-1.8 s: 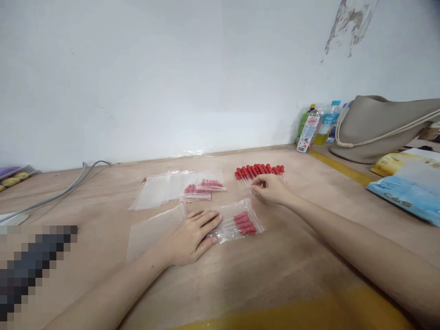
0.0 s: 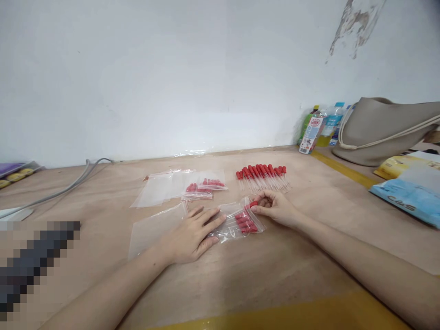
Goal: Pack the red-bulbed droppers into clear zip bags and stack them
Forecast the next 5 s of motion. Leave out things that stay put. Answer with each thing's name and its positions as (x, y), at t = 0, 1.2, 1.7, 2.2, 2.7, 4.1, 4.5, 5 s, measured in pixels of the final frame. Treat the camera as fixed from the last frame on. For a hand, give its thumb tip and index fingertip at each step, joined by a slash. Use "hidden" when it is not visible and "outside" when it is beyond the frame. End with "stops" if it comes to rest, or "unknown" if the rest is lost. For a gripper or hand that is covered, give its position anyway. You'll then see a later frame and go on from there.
clear zip bag: (234, 220) (235, 218) (238, 218) (236, 171) (219, 179) stops
clear zip bag: (158, 232) (158, 232) (158, 232) (156, 237) (185, 223) (217, 224) stops
red-bulbed dropper: (248, 206) (230, 210) (230, 210) hidden hidden hidden hidden hidden
red-bulbed dropper: hidden hidden hidden hidden hidden (255, 193) (242, 210) (236, 219)
left hand: (217, 238)/(228, 218) (218, 238)/(229, 220) (216, 237)/(229, 218) (207, 226)/(193, 213) (203, 227)/(216, 211) (224, 240)/(231, 224) (216, 237)/(226, 217) (217, 237)/(228, 218)
right hand: (251, 208)/(255, 204) (249, 206)/(241, 207) (247, 205)/(247, 208) (247, 169)/(249, 167) (233, 183)/(237, 187) (247, 195)/(261, 176) (246, 210)/(248, 206) (240, 223)/(242, 219)

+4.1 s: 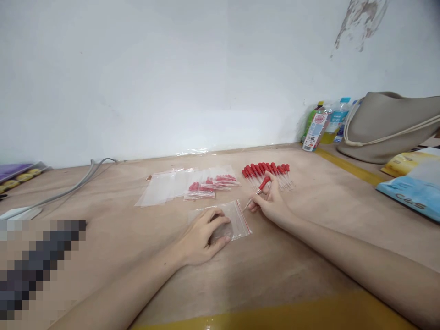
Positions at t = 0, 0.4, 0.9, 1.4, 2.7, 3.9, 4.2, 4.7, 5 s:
clear zip bag: (220, 223) (220, 220) (220, 222) (223, 222) (231, 221) (232, 219) (232, 219) (230, 218) (233, 219)
red-bulbed dropper: (258, 192) (245, 209) (239, 218) (230, 224) (234, 227) stops
red-bulbed dropper: hidden hidden hidden hidden (267, 185) (253, 206) (251, 206) (234, 221) (234, 222)
left hand: (228, 239)/(233, 222) (219, 235)/(229, 216) (220, 236)/(231, 217) (219, 236)/(228, 214) (221, 237)/(230, 221) (219, 236)/(227, 213) stops
right hand: (249, 194)/(264, 174) (249, 208)/(250, 205) (243, 221)/(245, 218) (239, 222)/(237, 223) (261, 183)/(271, 167) (255, 202)/(260, 200) (258, 202)/(262, 203) (247, 216)/(241, 223) (261, 189)/(262, 190)

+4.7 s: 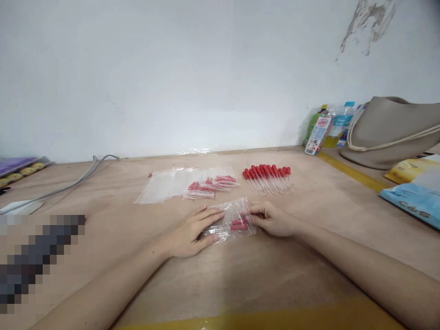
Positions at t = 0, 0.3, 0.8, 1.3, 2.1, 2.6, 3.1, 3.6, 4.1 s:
red-bulbed dropper: hidden hidden (250, 180) (267, 195) (235, 219) (230, 220) stops
red-bulbed dropper: hidden hidden hidden (249, 181) (249, 181) (249, 181) (245, 185) (267, 191) (248, 202)
right hand: (246, 218)/(239, 225) (261, 191)/(262, 192) (248, 179)/(251, 177) (262, 188)/(275, 175) (249, 215)/(248, 215) (254, 196)/(254, 197) (246, 188)/(242, 178) (262, 194)/(279, 172) (255, 196)/(257, 193)

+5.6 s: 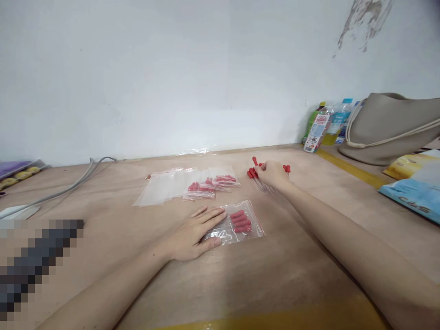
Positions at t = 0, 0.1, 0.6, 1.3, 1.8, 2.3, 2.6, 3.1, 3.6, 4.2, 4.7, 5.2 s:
clear zip bag: hidden (234, 223) (233, 222) (233, 221) (232, 223) (234, 222) (234, 222) (234, 222) (257, 179) (226, 177) (230, 175) (230, 175)
clear zip bag: (149, 191) (149, 191) (149, 191) (149, 191) (149, 191) (149, 191) (149, 191) (149, 191) (150, 190) (152, 191) (158, 174) (188, 186)
red-bulbed dropper: (260, 170) (259, 166) (266, 192) (241, 209) (232, 211) (232, 211) (232, 211) (232, 211) hidden hidden hidden hidden
right hand: (257, 168)/(260, 175) (257, 166)/(259, 171) (260, 190)/(272, 181) (249, 208)/(251, 201) (241, 206)/(244, 199) (249, 205)/(253, 200) (249, 207)/(251, 202) (243, 207)/(246, 210) (273, 172)/(268, 170) (242, 182)/(246, 188) (261, 175)/(263, 178) (258, 170)/(261, 175)

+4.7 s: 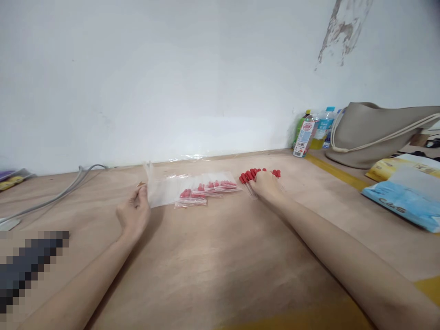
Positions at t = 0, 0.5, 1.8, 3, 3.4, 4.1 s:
clear zip bag: (149, 182) (180, 194) (219, 226) (218, 226) (224, 225) (228, 225)
red-bulbed dropper: (256, 181) (251, 175) (270, 194) (239, 222) (235, 230) (233, 236)
left hand: (147, 190)/(148, 187) (184, 210)/(193, 208) (214, 255)/(223, 248) (217, 244)/(221, 218) (212, 247)/(219, 224) (214, 248)/(219, 233)
right hand: (254, 180)/(255, 183) (250, 175)/(253, 180) (266, 190)/(277, 178) (247, 225)/(246, 219) (248, 221)/(249, 232) (246, 218)/(253, 218)

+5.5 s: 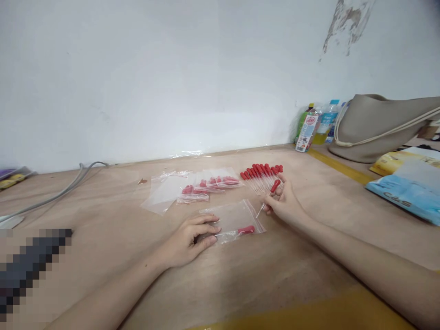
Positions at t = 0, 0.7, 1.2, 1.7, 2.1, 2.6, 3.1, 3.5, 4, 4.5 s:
red-bulbed dropper: (269, 195) (246, 217) (234, 226) stops
red-bulbed dropper: (247, 182) (247, 182) (247, 182) (244, 181) (262, 185) (255, 202) (238, 221) (232, 221) stops
left hand: (215, 238)/(224, 232) (215, 238)/(221, 218) (215, 238)/(224, 223) (214, 239)/(223, 226) (214, 239)/(223, 226) (214, 238)/(221, 213) (214, 238)/(221, 213) (215, 239)/(223, 219) stops
right hand: (262, 197)/(277, 175) (254, 216)/(255, 213) (255, 213)/(248, 208) (243, 181)/(241, 179) (261, 175)/(259, 169) (260, 198)/(261, 194) (251, 220)/(246, 216) (251, 211)/(248, 211) (249, 179)/(252, 182) (252, 173)/(253, 175)

